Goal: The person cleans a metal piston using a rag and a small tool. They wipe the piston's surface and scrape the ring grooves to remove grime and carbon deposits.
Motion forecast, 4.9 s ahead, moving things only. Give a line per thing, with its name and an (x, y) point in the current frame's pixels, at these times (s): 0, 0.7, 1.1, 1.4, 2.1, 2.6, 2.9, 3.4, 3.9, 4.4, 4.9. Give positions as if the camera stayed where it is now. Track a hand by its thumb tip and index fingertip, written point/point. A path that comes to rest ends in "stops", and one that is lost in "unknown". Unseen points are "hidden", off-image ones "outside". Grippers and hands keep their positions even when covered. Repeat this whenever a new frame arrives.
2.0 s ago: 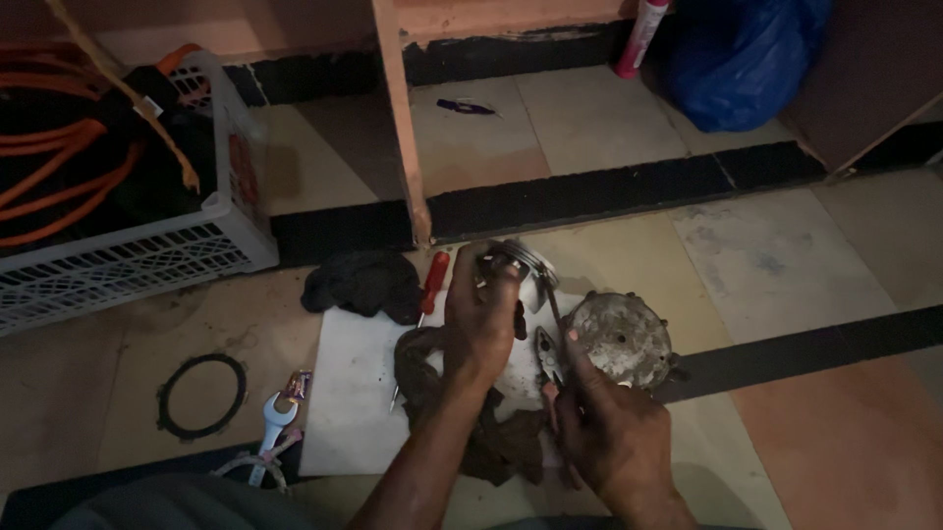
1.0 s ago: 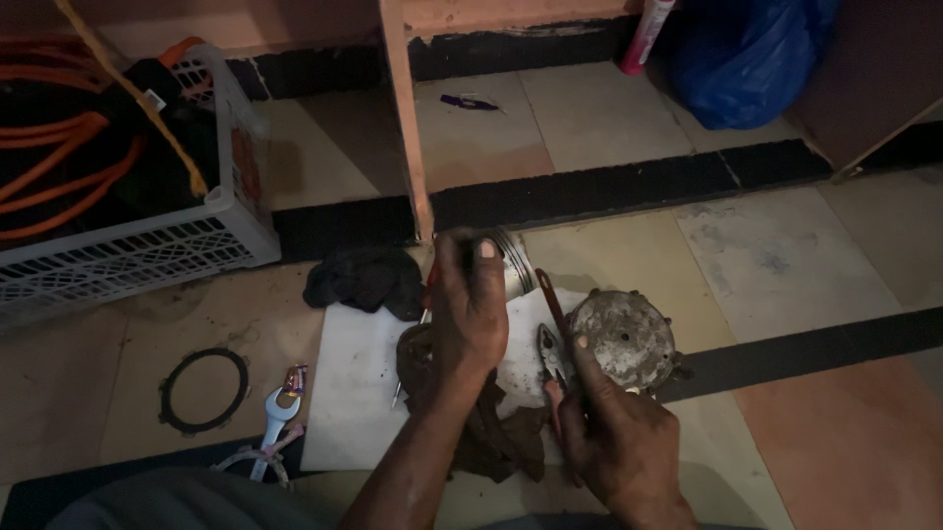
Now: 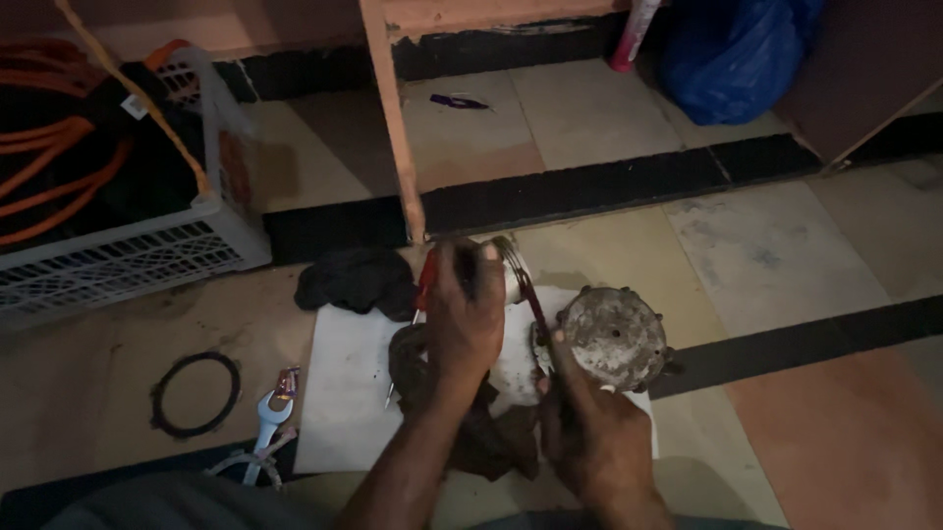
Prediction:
silver metal piston: (498, 271) (541, 300) (493, 275) (491, 268) (499, 285) (521, 292) (507, 285) (475, 278) (528, 293) (552, 301) (519, 268)
red-orange hacksaw blade: (547, 336) (582, 307) (542, 332) (541, 333) (535, 338) (568, 308) (541, 323) (529, 346) (568, 310) (578, 310) (596, 308)
left hand: (512, 271)/(491, 249) (565, 313)/(530, 277) (477, 245)/(481, 263) (485, 246)/(477, 250) (478, 251)/(494, 270) (538, 271)/(519, 277) (495, 252)/(504, 273) (453, 244)/(465, 259) (559, 299)/(510, 260) (567, 323)/(553, 267) (534, 305)/(520, 249)
right hand: (548, 385)/(561, 323) (576, 368)/(593, 308) (542, 391)/(557, 331) (544, 393)/(555, 327) (540, 388)/(543, 327) (550, 380)/(576, 309) (542, 390)/(551, 325) (543, 404)/(537, 339) (568, 374)/(586, 307) (565, 378)/(592, 300) (614, 379)/(618, 319)

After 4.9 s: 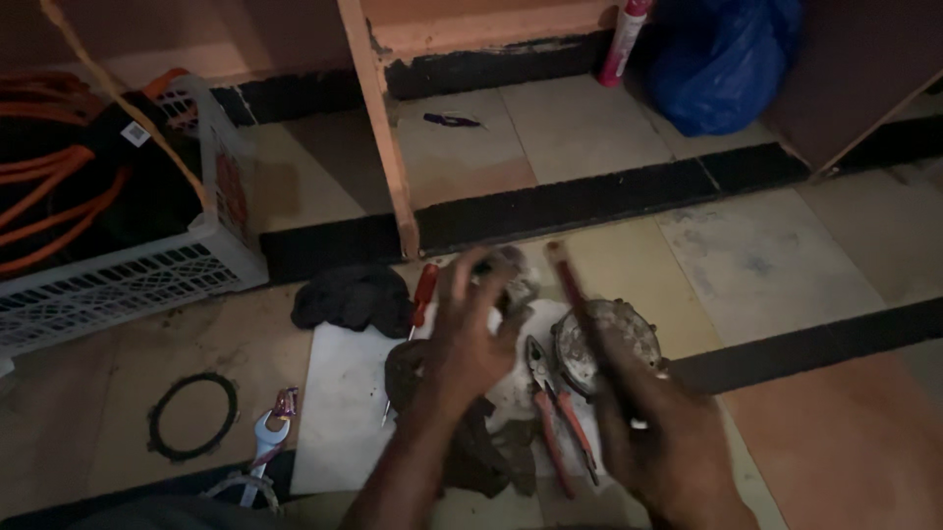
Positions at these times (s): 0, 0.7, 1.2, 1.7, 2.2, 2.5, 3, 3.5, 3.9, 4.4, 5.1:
silver metal piston: (508, 280) (586, 327) (564, 334) (573, 344) (575, 351) (569, 355) (566, 353) (563, 348) (563, 345) (567, 356) (568, 357)
red-orange hacksaw blade: (584, 317) (655, 318) (692, 283) (675, 293) (667, 299) (671, 299) (674, 301) (672, 305) (700, 302) (694, 301) (671, 310)
left hand: (524, 315)/(508, 261) (603, 353)/(580, 284) (588, 386)/(589, 291) (588, 397)/(598, 311) (588, 406)/(604, 322) (588, 406)/(607, 324) (582, 406)/(600, 325) (586, 392)/(595, 315) (574, 407)/(588, 315) (585, 414)/(599, 327) (579, 416)/(598, 326)
right hand: (604, 387)/(605, 327) (673, 330)/(665, 315) (705, 312)/(676, 304) (668, 308)/(649, 303) (675, 325)/(649, 308) (653, 327)/(636, 317) (646, 355)/(618, 341) (641, 365)/(607, 347) (688, 320)/(669, 309) (669, 327)/(646, 314) (652, 323)/(634, 308)

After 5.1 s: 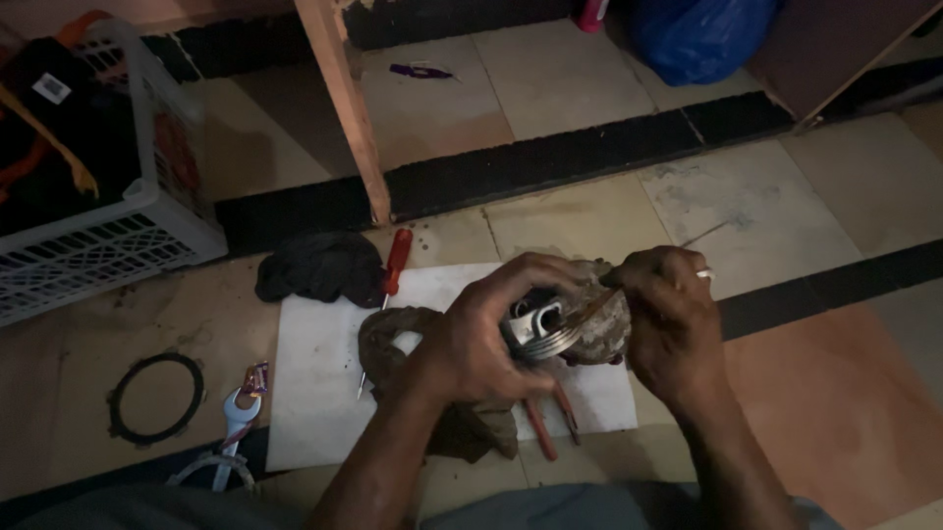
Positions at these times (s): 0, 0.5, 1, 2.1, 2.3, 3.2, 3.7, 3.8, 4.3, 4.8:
silver metal piston: (541, 327) (536, 320) (533, 316) (533, 311) (539, 314) (535, 314) (527, 308) (539, 306) stops
red-orange hacksaw blade: (648, 274) (636, 274) (652, 269) (654, 259) (653, 262) (654, 264) (679, 267) (650, 274) stops
left hand: (553, 388)/(572, 293) (550, 373)/(566, 285) (543, 370)/(559, 287) (551, 345)/(550, 271) (547, 347)/(551, 271) (551, 348)/(545, 282) (547, 345)/(551, 269) (553, 340)/(553, 267) (556, 329)/(553, 267) (559, 330)/(557, 264)
right hand: (628, 289)/(609, 274) (628, 287)/(605, 278) (644, 289)/(616, 274) (621, 300)/(588, 286) (627, 285)/(605, 269) (630, 285)/(609, 272) (630, 318)/(594, 297) (625, 298)/(601, 281) (618, 305)/(587, 291) (621, 294)/(599, 275)

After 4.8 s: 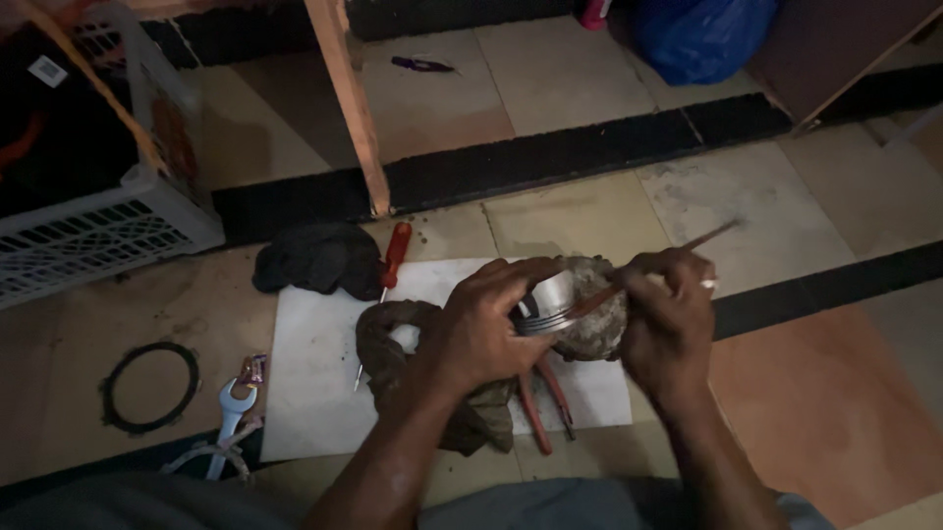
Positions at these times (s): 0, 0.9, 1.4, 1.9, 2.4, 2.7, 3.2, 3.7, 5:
red-orange hacksaw blade: (651, 269) (684, 262) (683, 259) (667, 265) (691, 256) (692, 258) (668, 263) (698, 256) (679, 264)
left hand: (560, 326)/(560, 260) (546, 319)/(550, 243) (551, 328)/(555, 253) (556, 323)/(550, 258) (558, 320)/(550, 261) (561, 322)/(553, 254) (563, 330)/(562, 258) (560, 327)/(554, 256) (551, 328)/(551, 260)
right hand: (623, 291)/(602, 272) (662, 283)/(641, 272) (655, 280)/(626, 269) (636, 279)/(614, 261) (653, 296)/(618, 271) (662, 269)/(637, 257) (639, 279)/(621, 274) (665, 278)/(643, 265) (649, 286)/(625, 280)

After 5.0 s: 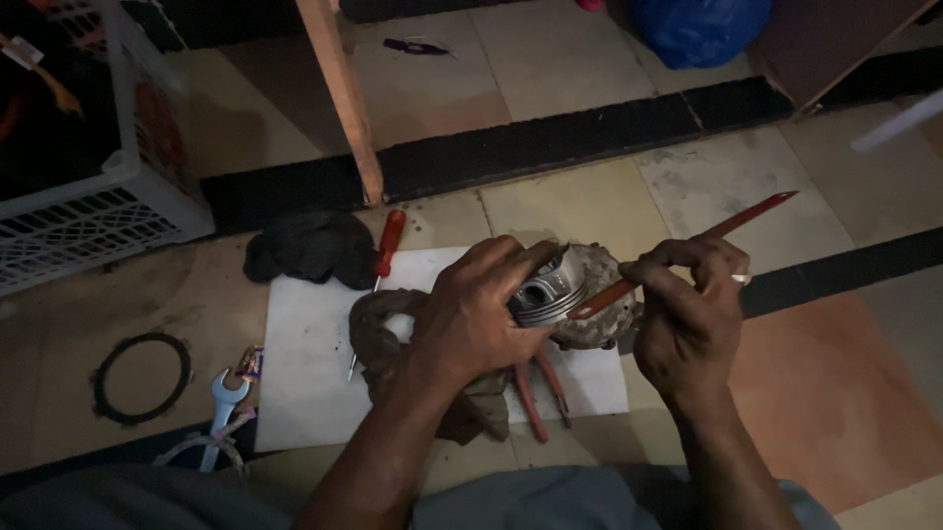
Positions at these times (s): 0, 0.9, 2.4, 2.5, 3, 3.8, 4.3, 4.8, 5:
red-orange hacksaw blade: (682, 253) (677, 258) (673, 251) (674, 251) (654, 259) (652, 258) (691, 242) (682, 242) (699, 237)
left hand: (550, 318)/(551, 248) (564, 324)/(556, 257) (556, 326)/(551, 263) (558, 326)/(548, 265) (555, 317)/(541, 272) (551, 320)/(532, 268) (552, 308)/(544, 250) (567, 311)/(551, 272) (564, 320)/(550, 275)
right hand: (651, 276)/(627, 269) (641, 265)/(626, 262) (641, 279)/(615, 267) (635, 275)/(610, 265) (640, 281)/(614, 266) (628, 281)/(607, 270) (658, 266)/(635, 255) (642, 266)/(619, 261) (635, 309)/(594, 287)

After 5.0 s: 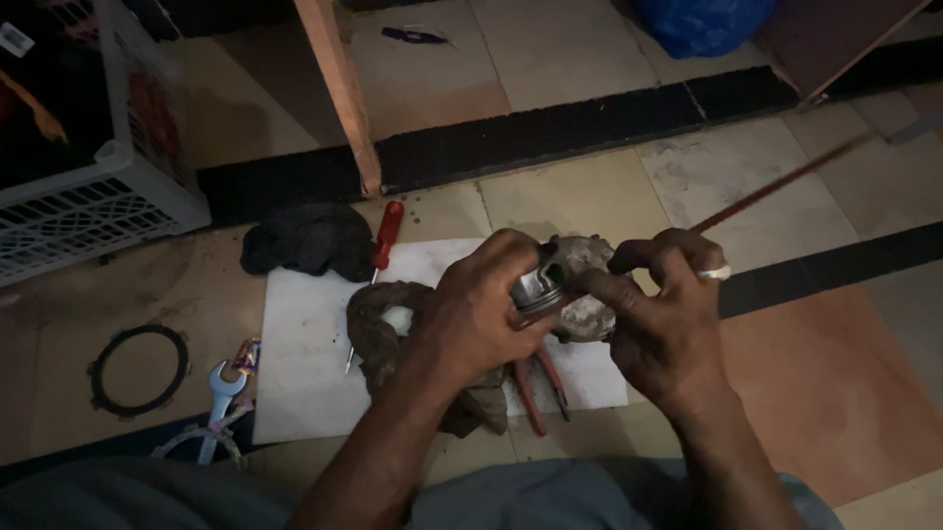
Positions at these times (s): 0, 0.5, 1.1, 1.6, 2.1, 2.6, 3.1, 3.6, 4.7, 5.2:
silver metal piston: (539, 287) (549, 294) (550, 295) (549, 293) (555, 285) (543, 280) (532, 270) (542, 272) (560, 282) (549, 281)
red-orange hacksaw blade: (698, 231) (661, 250) (644, 249) (681, 241) (653, 251) (654, 241) (643, 238) (672, 231) (675, 239) (673, 239)
left hand: (561, 314)/(547, 269) (566, 316)/(546, 271) (563, 322)/(546, 272) (569, 321)/(549, 269) (551, 316)/(542, 260) (555, 302)/(544, 253) (547, 300)/(533, 256) (554, 292)/(545, 232) (570, 311)/(566, 246) (578, 307)/(567, 247)
right hand: (633, 304)/(592, 281) (635, 265)/(616, 253) (643, 263)/(621, 249) (654, 267)/(626, 262) (637, 269)/(610, 258) (625, 261)/(610, 247) (606, 275)/(592, 269) (640, 247)/(627, 236) (647, 266)/(621, 247) (628, 280)/(596, 282)

